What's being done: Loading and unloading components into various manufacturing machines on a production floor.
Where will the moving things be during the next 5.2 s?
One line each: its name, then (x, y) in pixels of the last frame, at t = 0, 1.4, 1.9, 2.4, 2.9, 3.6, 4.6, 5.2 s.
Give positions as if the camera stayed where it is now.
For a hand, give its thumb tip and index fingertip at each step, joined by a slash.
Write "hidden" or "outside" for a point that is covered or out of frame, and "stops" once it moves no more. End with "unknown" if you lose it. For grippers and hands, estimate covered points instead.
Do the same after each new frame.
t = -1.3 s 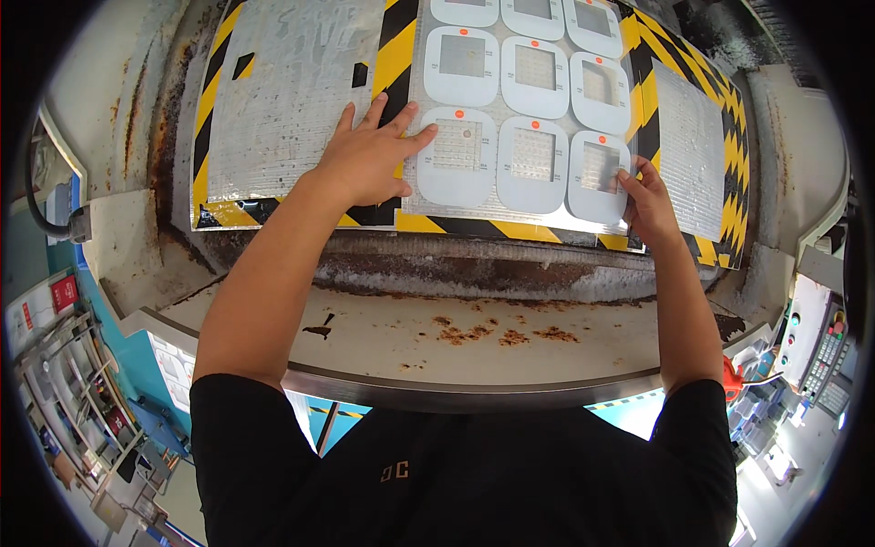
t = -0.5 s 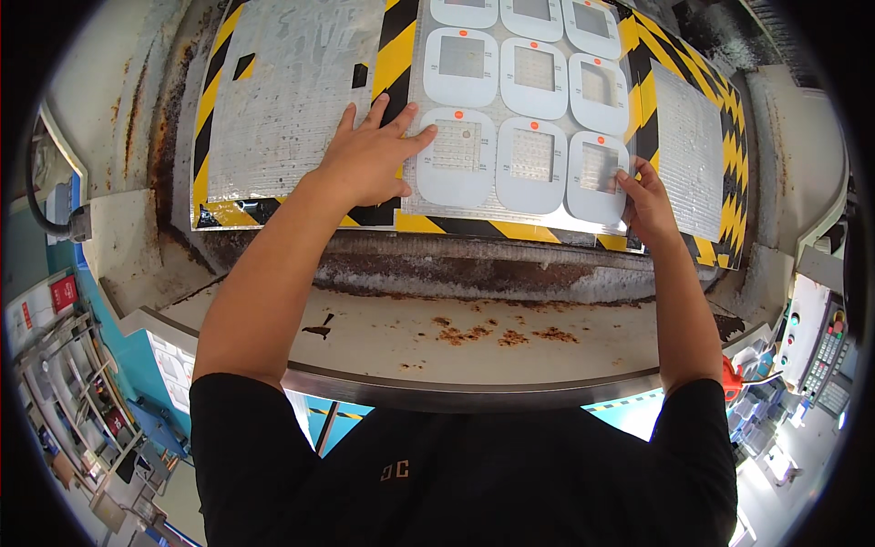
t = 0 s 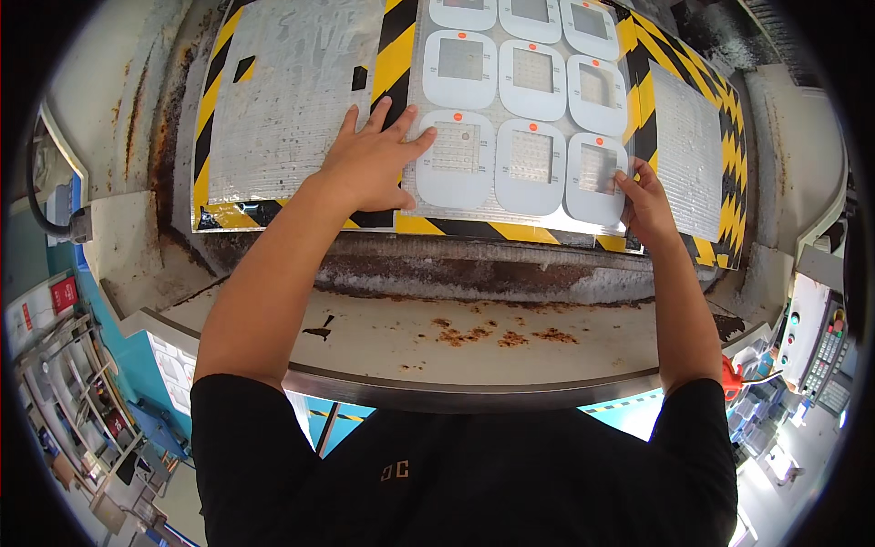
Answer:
right hand: (620, 172)/(621, 163) (619, 172)/(619, 162) (617, 173)/(617, 163) (600, 186)/(631, 153) (593, 191)/(628, 154) (589, 198)/(627, 152) (591, 194)/(625, 153) (596, 196)/(629, 153)

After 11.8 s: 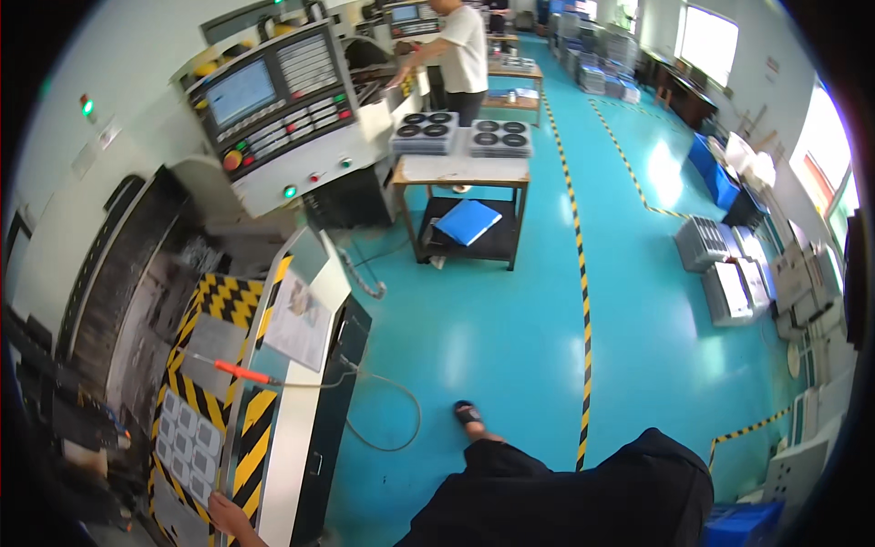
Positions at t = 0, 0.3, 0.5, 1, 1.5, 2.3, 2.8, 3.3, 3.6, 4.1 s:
left hand: (219, 492)/(217, 496) (419, 476)/(413, 468) (499, 421)/(491, 414) (568, 304)/(563, 314) (582, 163)/(580, 166) (593, 125)/(591, 128) (620, 214)/(620, 221) (605, 219)/(604, 227) (566, 254)/(567, 259) (618, 256)/(613, 259)
right hand: (495, 400)/(492, 388) (556, 379)/(554, 375) (608, 363)/(611, 362) (658, 281)/(663, 286) (669, 271)/(669, 276) (658, 137)/(659, 138) (646, 132)/(646, 133) (649, 168)/(651, 168) (619, 172)/(616, 172) (636, 182)/(640, 185)

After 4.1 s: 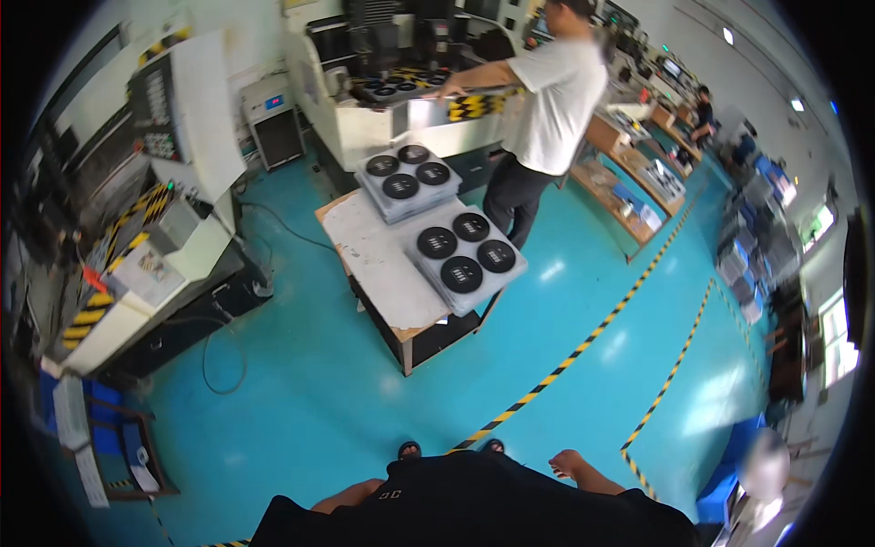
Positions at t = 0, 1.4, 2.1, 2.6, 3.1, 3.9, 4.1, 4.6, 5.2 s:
left hand: (393, 491)/(395, 485) (654, 277)/(649, 278) (673, 256)/(667, 260) (692, 203)/(690, 204) (702, 198)/(702, 201) (690, 177)/(690, 179) (681, 174)/(679, 176) (661, 156)/(660, 160) (647, 140)/(645, 142)
right hand: (546, 460)/(549, 466) (680, 390)/(678, 394) (730, 295)/(730, 297) (727, 269)/(724, 270) (729, 222)/(729, 224) (704, 184)/(706, 183) (698, 173)/(699, 172) (672, 150)/(670, 152) (644, 104)/(641, 103)

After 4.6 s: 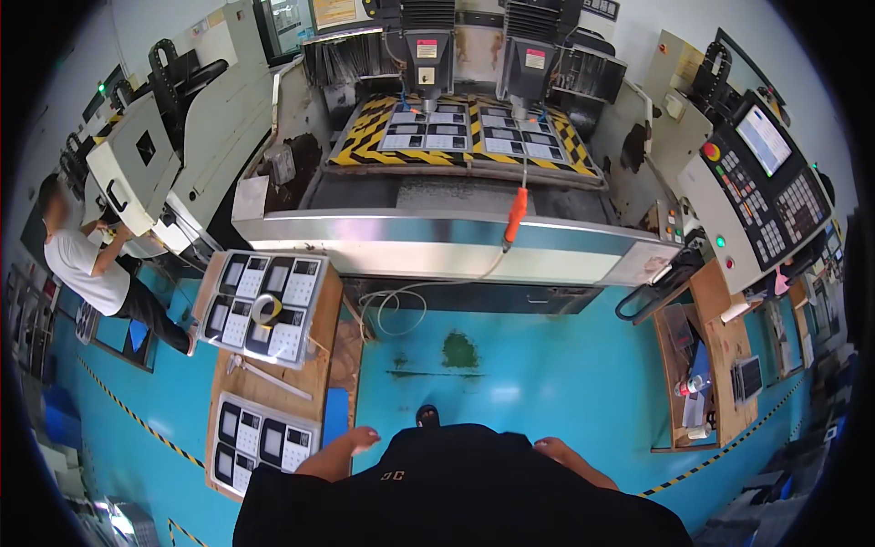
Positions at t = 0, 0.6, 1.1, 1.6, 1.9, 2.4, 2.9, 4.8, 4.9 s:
orange air blow gun: (517, 213) (517, 213) (523, 206) (593, 171) (592, 172) (583, 196) (650, 357) (733, 332) (732, 332)
left hand: (381, 438)/(376, 441) (406, 374)/(404, 373) (419, 303)/(417, 300) (335, 188)/(336, 183) (343, 191)/(340, 191) (338, 197)/(337, 187) (617, 375)/(632, 355) (717, 344)/(716, 333) (717, 345)/(716, 334)
right hand: (530, 447)/(532, 443) (514, 261)/(521, 253) (501, 234)/(509, 245) (584, 195)/(587, 198) (583, 192)/(589, 199) (569, 219)/(567, 222) (629, 368)/(616, 363) (738, 323)/(729, 331) (738, 324)/(730, 331)

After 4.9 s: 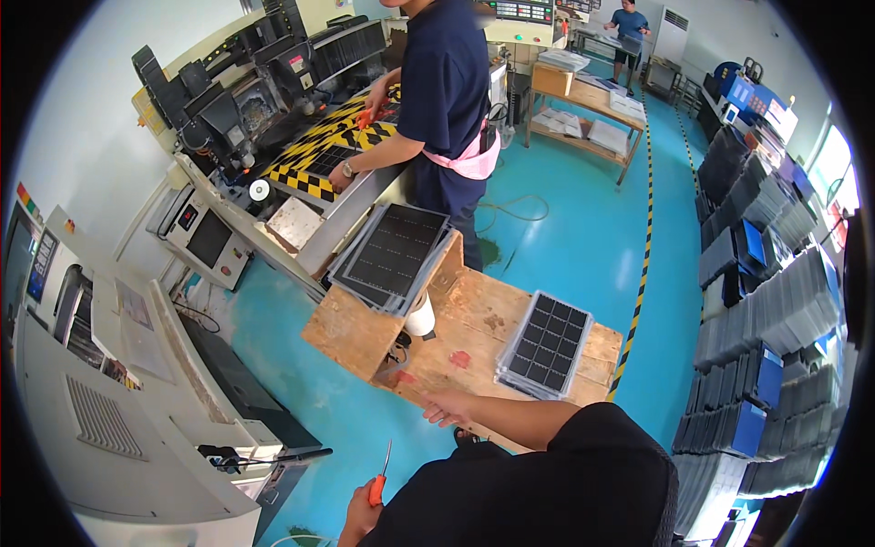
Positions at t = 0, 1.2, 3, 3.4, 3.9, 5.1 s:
orange air blow gun: (376, 488) (369, 468) outside outside outside (362, 526)
left hand: (380, 502)/(374, 479) (370, 482)/(370, 465) outside unknown
right hand: (422, 392)/(422, 405) (497, 409)/(497, 397) outside outside outside (371, 532)/(366, 529)

